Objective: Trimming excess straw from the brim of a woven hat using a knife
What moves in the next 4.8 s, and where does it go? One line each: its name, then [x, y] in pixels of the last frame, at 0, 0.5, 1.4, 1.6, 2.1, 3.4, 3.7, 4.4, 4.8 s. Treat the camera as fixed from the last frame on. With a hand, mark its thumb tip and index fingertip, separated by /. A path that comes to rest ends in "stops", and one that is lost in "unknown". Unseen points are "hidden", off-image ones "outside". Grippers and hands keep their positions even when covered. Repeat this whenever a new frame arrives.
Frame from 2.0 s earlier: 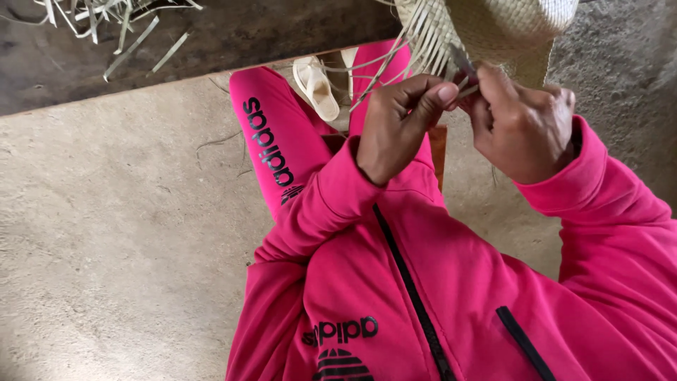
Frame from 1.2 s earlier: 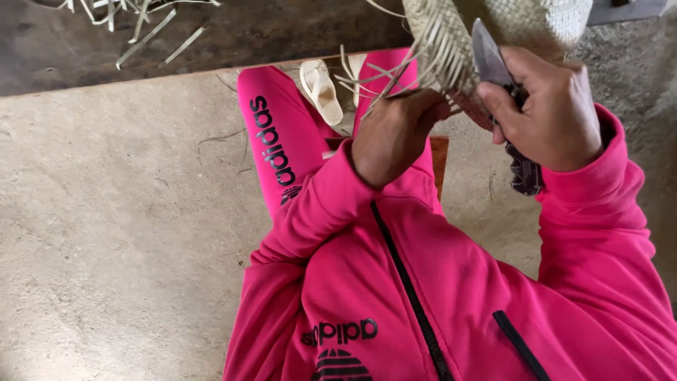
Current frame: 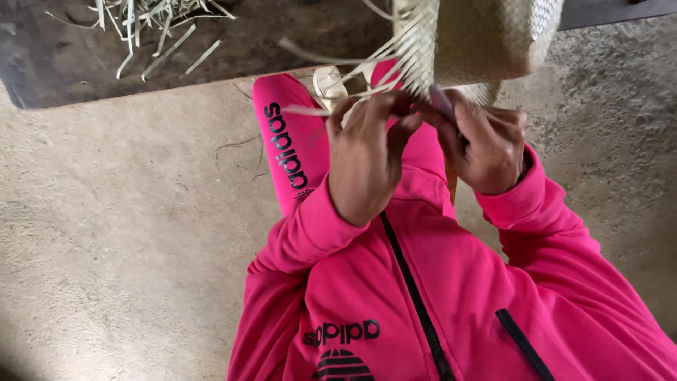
woven straw hat: [478, 40] [434, 30] [416, 37] [422, 37] [416, 38] [426, 33] [423, 35] [438, 49] [438, 48]
folding knife with black handle: [446, 111] [459, 110] [439, 94] [434, 94] [410, 97] [431, 83] [433, 87] [530, 113] [536, 112]
left hand: [413, 117]/[406, 97] [426, 101]/[418, 116] [409, 95]/[410, 96] [407, 98]/[408, 100] [399, 105]/[410, 117] [138, 19]/outside unknown
right hand: [436, 111]/[443, 92] [448, 113]/[459, 78] [432, 92]/[431, 75] [430, 94]/[434, 77] [419, 109]/[413, 89] [426, 91]/[437, 92] [425, 95]/[433, 92] [557, 65]/[529, 45] [565, 82]/[545, 49]

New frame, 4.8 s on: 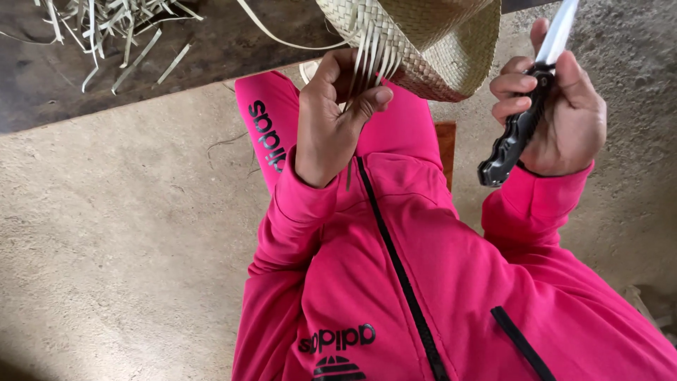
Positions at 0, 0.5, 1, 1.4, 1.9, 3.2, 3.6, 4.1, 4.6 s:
woven straw hat: [421, 34] [424, 35] [423, 36] [427, 37] [421, 37] [416, 43] [415, 39] [409, 31] [407, 22]
folding knife with black handle: [531, 93] [527, 104] [511, 107] [506, 81] [495, 76] [461, 81] [451, 95] [431, 97] [421, 87]
left hand: [389, 90]/[375, 65] [390, 89]/[378, 72] [393, 90]/[378, 78] [398, 91]/[383, 81] [396, 84]/[389, 67] [371, 72]/[381, 68] [394, 90]/[392, 105] [388, 94]/[379, 116] [379, 86]/[394, 96]
right hand: [561, 59]/[538, 24] [542, 85]/[519, 31] [519, 93]/[499, 46] [446, 85]/[497, 38] [446, 67]/[470, 52] [468, 76]/[471, 61] [449, 90]/[460, 65] [420, 88]/[411, 44] [412, 75]/[411, 79]

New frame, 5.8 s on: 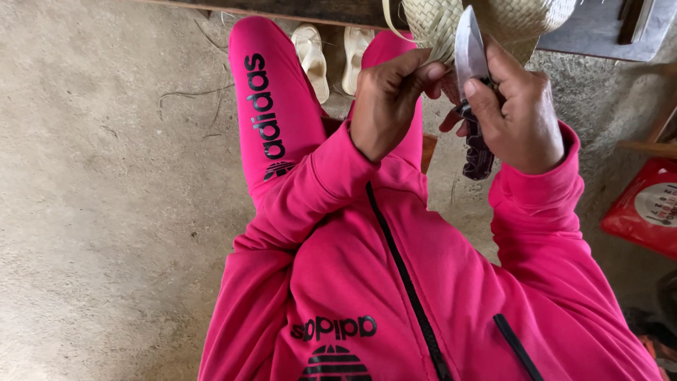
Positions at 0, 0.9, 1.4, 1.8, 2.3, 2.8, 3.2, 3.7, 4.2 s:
woven straw hat: [489, 21] [496, 21] [496, 21] [491, 28] [499, 15] [503, 15] [503, 22] [511, 21] [517, 17]
folding knife with black handle: [475, 89] [488, 91] [489, 76] [465, 64] [486, 70] [491, 71] [474, 79] [502, 99] [506, 88]
left hand: [438, 67]/[433, 95] [449, 69]/[425, 94] [458, 71]/[436, 92] [448, 73]/[433, 96] [442, 91]/[442, 105] outside [452, 34]/[424, 93] [471, 61]/[450, 92] [473, 69]/[470, 87]
right hand: [470, 78]/[462, 53] [483, 83]/[477, 47] [494, 78]/[488, 68] [479, 84]/[474, 70] [497, 88]/[500, 65] [496, 88]/[501, 63] [484, 101]/[488, 74] [498, 96]/[508, 56] [497, 79]/[489, 80]

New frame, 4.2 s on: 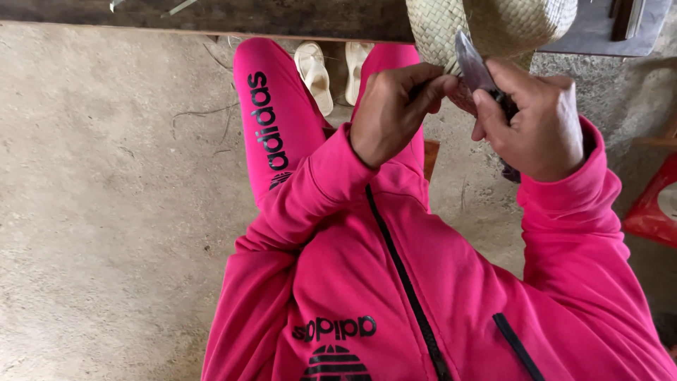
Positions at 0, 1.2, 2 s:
woven straw hat: [491, 28] [483, 35] [477, 46]
folding knife with black handle: [489, 93] [485, 94] [442, 86]
left hand: [452, 78]/[453, 94] [448, 91]/[452, 87] [434, 93]/[447, 97]
right hand: [479, 86]/[471, 87] [479, 94]/[472, 84] [469, 100]/[459, 104]

